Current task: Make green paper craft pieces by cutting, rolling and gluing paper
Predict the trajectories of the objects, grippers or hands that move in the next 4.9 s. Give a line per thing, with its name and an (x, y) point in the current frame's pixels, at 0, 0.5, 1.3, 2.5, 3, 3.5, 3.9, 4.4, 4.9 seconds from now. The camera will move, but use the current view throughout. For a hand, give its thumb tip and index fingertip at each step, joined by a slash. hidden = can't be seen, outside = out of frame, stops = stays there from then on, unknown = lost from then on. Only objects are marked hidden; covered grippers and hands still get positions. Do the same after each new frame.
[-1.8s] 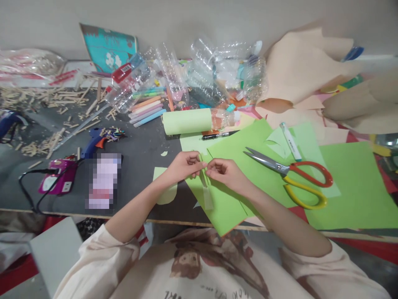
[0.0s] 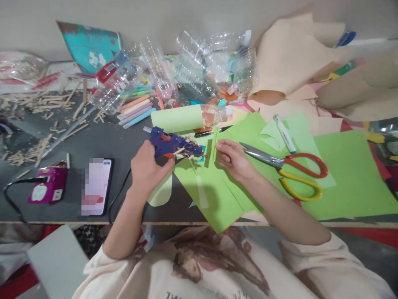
blue hot glue gun: (171, 144) (172, 147) (173, 148) (166, 144) (161, 141) (159, 140) (123, 135) (84, 141) (83, 144)
thin rolled green paper stick: (215, 145) (214, 146) (211, 147) (204, 157) (202, 162) (201, 163) (204, 161) (206, 162) (206, 155)
left hand: (168, 157)/(158, 151) (170, 158)/(164, 154) (169, 158)/(165, 153) (163, 156)/(159, 148) (159, 155)/(154, 145) (159, 154)/(153, 146) (135, 152)/(120, 146) (101, 143)/(82, 143) (195, 147)/(200, 143)
right hand: (214, 146)/(218, 149) (213, 148)/(216, 150) (210, 150)/(214, 152) (200, 161)/(206, 163) (199, 167)/(205, 168) (198, 169)/(205, 169) (203, 165)/(208, 165) (204, 164)/(208, 164) (205, 156)/(209, 158)

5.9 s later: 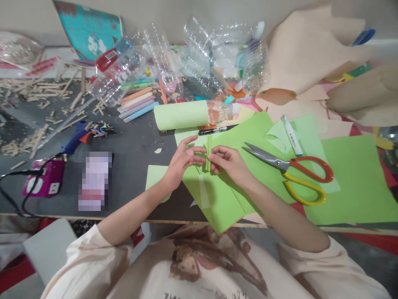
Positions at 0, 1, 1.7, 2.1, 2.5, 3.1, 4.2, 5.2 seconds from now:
left hand: (194, 149)/(197, 139) (208, 166)/(205, 163) (203, 163)/(204, 164) (205, 161)/(202, 163) (204, 161)/(198, 155) (202, 163)/(197, 150) (202, 159)/(205, 159) (202, 159)/(206, 156)
right hand: (205, 156)/(210, 159) (212, 152)/(215, 156) (212, 153)/(214, 157) (214, 152)/(215, 152) (212, 154)/(213, 153) (209, 157)/(208, 158) (213, 157)/(212, 154) (222, 148)/(221, 145)

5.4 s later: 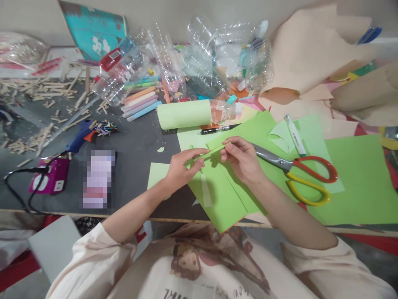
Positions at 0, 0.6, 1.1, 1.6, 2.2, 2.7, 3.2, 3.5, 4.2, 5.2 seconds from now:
thin rolled green paper stick: (212, 151) (212, 150) (212, 149) (214, 146) (218, 141) (209, 165) (207, 159) stops
pale green arch-shaped paper piece with a stick attached: (191, 139) (191, 139) (191, 139) (191, 139) (191, 139) (191, 139) (191, 139) (191, 139) (193, 143) (186, 125)
left hand: (204, 158)/(209, 153) (204, 155)/(207, 152) (200, 154)/(205, 153) (203, 155)/(206, 154) (196, 149)/(196, 154) (196, 147)/(190, 143) (195, 145)/(198, 139) (190, 140)/(200, 135) (190, 156)/(189, 135) (190, 141)/(184, 126)
right hand: (225, 146)/(224, 144) (223, 143)/(223, 143) (221, 146)/(222, 144) (226, 142)/(226, 141) (232, 137)/(234, 138) (214, 151)/(215, 154) (211, 158)/(205, 153) (213, 158)/(207, 160) (224, 143)/(223, 154) (202, 166)/(198, 161)

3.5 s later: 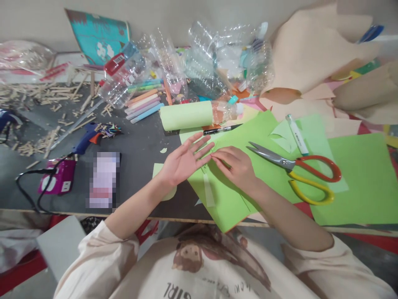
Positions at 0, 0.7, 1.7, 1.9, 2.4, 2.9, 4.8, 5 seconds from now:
blue hot glue gun: (89, 135) (89, 135) (89, 135) (89, 135) (89, 135) (89, 135) hidden (124, 122)
pale green arch-shaped paper piece with a stick attached: (188, 135) (195, 144) (188, 126) (204, 145) (212, 156) (200, 134) (258, 128) (247, 132)
left hand: (192, 141)/(202, 135) (192, 156)/(191, 136) (192, 142)/(186, 127) (196, 151)/(201, 137) (202, 160)/(206, 155) (197, 147)/(194, 137) unknown
right hand: (215, 158)/(210, 160) (226, 144)/(225, 154) (205, 166)/(200, 161) (220, 147)/(216, 152) (226, 138)/(223, 144) (216, 150)/(219, 151) (246, 134)/(249, 142) (235, 139)/(239, 151)

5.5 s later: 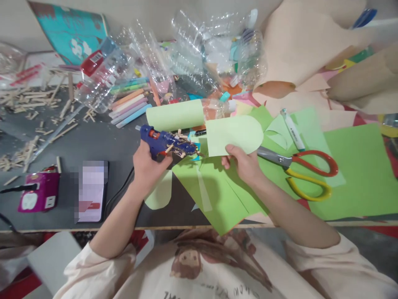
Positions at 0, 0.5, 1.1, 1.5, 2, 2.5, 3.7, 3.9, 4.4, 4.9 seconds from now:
blue hot glue gun: (165, 142) (166, 142) (166, 142) (166, 142) (164, 142) (161, 140) (151, 136) (148, 135) stops
pale green arch-shaped paper piece with a stick attached: (234, 135) (233, 137) (232, 137) (232, 138) (230, 138) (228, 141) (224, 145) stops
left hand: (167, 154)/(156, 141) (166, 155)/(156, 140) (166, 155)/(157, 141) (165, 154)/(157, 139) (164, 153)/(156, 140) (161, 152)/(153, 140) (153, 148)/(143, 136) (152, 148)/(142, 134) (151, 147)/(140, 133) (150, 147)/(139, 132)
right hand: (222, 146)/(224, 157) (220, 147)/(225, 160) (220, 148)/(225, 160) (220, 149)/(224, 162) (219, 151)/(223, 164) (217, 153)/(222, 166) (215, 157)/(218, 167) stops

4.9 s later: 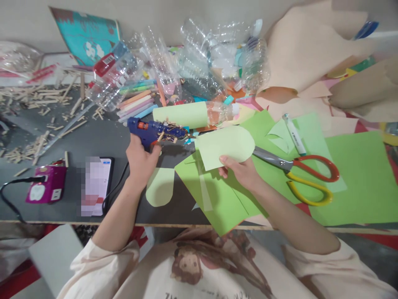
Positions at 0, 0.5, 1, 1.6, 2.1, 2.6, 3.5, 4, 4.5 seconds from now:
blue hot glue gun: (152, 132) (109, 125) (79, 141) stops
thin rolled green paper stick: hidden (200, 161) (200, 161) (205, 160) (195, 145) (196, 147) stops
pale green arch-shaped paper piece with a stick attached: (226, 146) (228, 142) (244, 131) (244, 131) (228, 141) (224, 144) (223, 146) stops
left hand: (154, 146)/(144, 131) (124, 140)/(107, 131) (98, 132)/(80, 137) (197, 163)/(197, 164) (200, 146)/(199, 145) (199, 148)/(203, 146) (200, 148)/(201, 147) (200, 149)/(198, 149) (202, 151)/(196, 150)
right hand: (217, 157)/(218, 167) (221, 152)/(227, 165) (234, 139)/(239, 151) (234, 140)/(238, 151) (218, 151)/(219, 163) (213, 154)/(217, 167) (212, 155)/(215, 165) stops

